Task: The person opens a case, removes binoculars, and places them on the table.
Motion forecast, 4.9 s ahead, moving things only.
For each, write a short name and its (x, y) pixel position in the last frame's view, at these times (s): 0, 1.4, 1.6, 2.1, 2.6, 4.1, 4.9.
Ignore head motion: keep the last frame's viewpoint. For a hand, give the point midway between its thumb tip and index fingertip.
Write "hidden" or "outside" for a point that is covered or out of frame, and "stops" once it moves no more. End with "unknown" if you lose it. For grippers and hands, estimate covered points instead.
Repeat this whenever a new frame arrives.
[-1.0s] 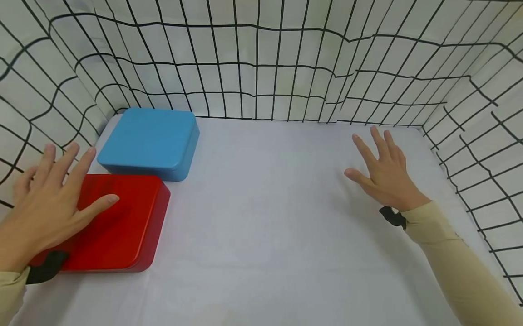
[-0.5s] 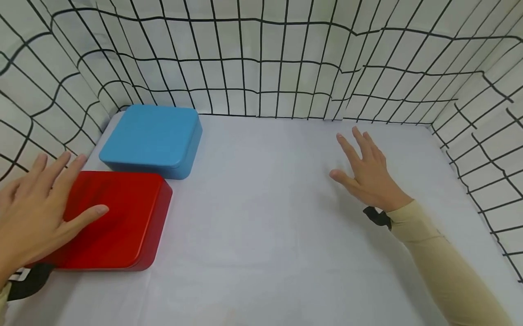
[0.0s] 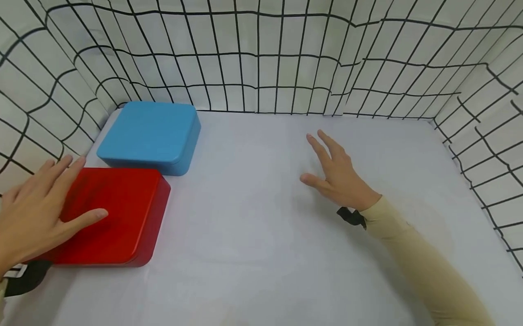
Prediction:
red tin case base: (105, 224) (105, 224) (105, 224) (112, 222) (117, 223) (134, 224) (156, 223)
red tin lid: (99, 215) (99, 215) (99, 215) (107, 213) (114, 215) (131, 216) (154, 215)
left hand: (88, 184) (75, 191) (75, 192) (78, 193) (76, 201) (95, 212) (115, 210)
right hand: (293, 155) (199, 188) (184, 194) (163, 202) (155, 205) (171, 219) (192, 214)

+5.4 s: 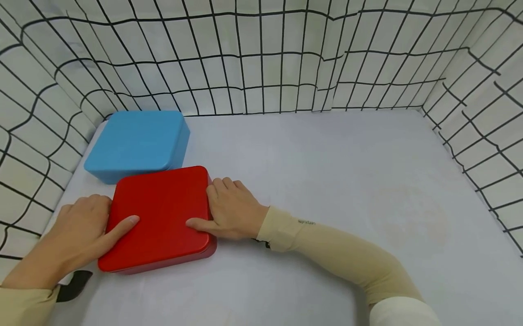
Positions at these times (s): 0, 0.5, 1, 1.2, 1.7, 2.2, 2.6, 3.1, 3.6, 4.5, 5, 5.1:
red tin case base: (161, 225) (167, 223) (176, 222) (180, 221) (190, 218) (202, 215) (209, 212) (220, 208) (232, 205) (249, 202) (259, 200) (261, 200)
red tin lid: (158, 217) (164, 215) (173, 214) (177, 212) (188, 210) (200, 207) (208, 203) (219, 199) (231, 196) (248, 193) (259, 191) (261, 192)
left hand: (117, 218) (124, 215) (133, 213) (137, 212) (147, 210) (159, 206) (165, 204) (179, 199) (190, 196) (208, 195) (216, 193) (218, 192)
right hand: (195, 213) (201, 210) (209, 208) (214, 208) (223, 205) (233, 202) (240, 199) (251, 195) (261, 192) (277, 190) (287, 189) (289, 189)

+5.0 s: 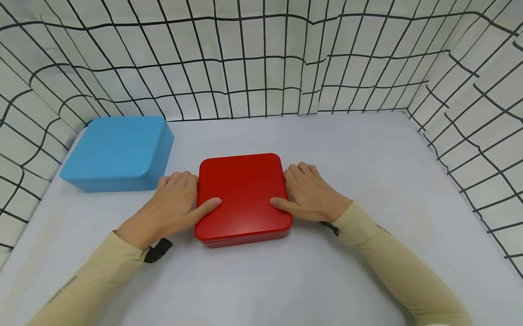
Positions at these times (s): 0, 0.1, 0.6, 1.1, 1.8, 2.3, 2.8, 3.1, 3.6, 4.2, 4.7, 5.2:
red tin case base: (244, 206) (246, 206) (251, 204) (263, 203) (276, 201) (285, 201) (293, 201) (300, 201) (309, 201) (319, 201) (329, 200) (337, 200)
red tin lid: (243, 197) (245, 197) (250, 195) (262, 194) (275, 192) (285, 192) (294, 193) (300, 192) (309, 192) (320, 191) (330, 191) (338, 191)
left hand: (198, 199) (200, 198) (205, 197) (217, 196) (229, 195) (239, 195) (247, 195) (252, 195) (261, 194) (273, 193) (282, 193) (292, 193)
right hand: (271, 193) (273, 194) (279, 194) (290, 193) (301, 193) (311, 193) (318, 192) (323, 193) (332, 193) (343, 193) (352, 192) (359, 191)

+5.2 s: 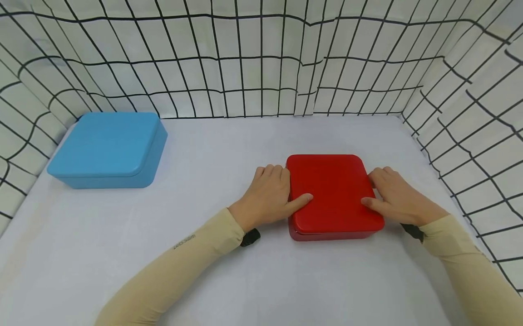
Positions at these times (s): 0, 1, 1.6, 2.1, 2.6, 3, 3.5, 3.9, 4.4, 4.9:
red tin case base: (330, 202) (341, 201) stops
red tin lid: (332, 193) (343, 192) (343, 192) (343, 192) (342, 191) (343, 191) (342, 191) (344, 191) (344, 190) (343, 185)
left hand: (285, 194) (296, 192) (290, 184) (289, 183) (292, 186) (292, 186) (293, 187) (295, 185) (293, 186) (291, 182)
right hand: (353, 194) (363, 193) (368, 178) (366, 177) (367, 183) (367, 184) (367, 186) (365, 187) (365, 186) (367, 180)

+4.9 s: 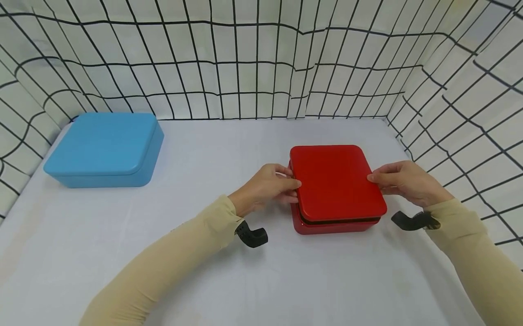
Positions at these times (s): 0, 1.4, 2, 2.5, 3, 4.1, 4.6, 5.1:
red tin lid: (335, 182) (328, 155) (324, 145) (324, 137) (323, 130) (314, 126) (312, 131) (310, 136)
left hand: (287, 179) (280, 152) (277, 142) (278, 136) (277, 130) (272, 126) (272, 131) (271, 135)
right hand: (357, 177) (349, 150) (345, 139) (346, 131) (343, 123) (333, 122) (331, 128) (329, 133)

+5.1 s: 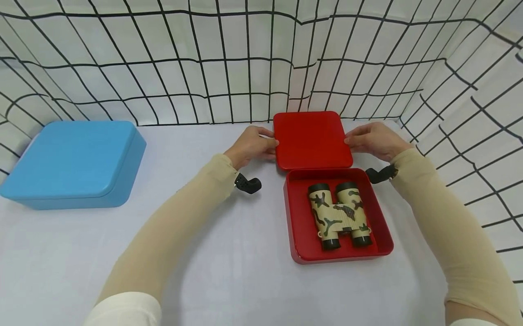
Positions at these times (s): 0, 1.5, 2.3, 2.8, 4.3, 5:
left hand: (266, 140) (266, 149) (270, 152) (275, 173) (281, 200) (279, 202)
right hand: (333, 138) (329, 148) (344, 143) (338, 166) (325, 212) (326, 217)

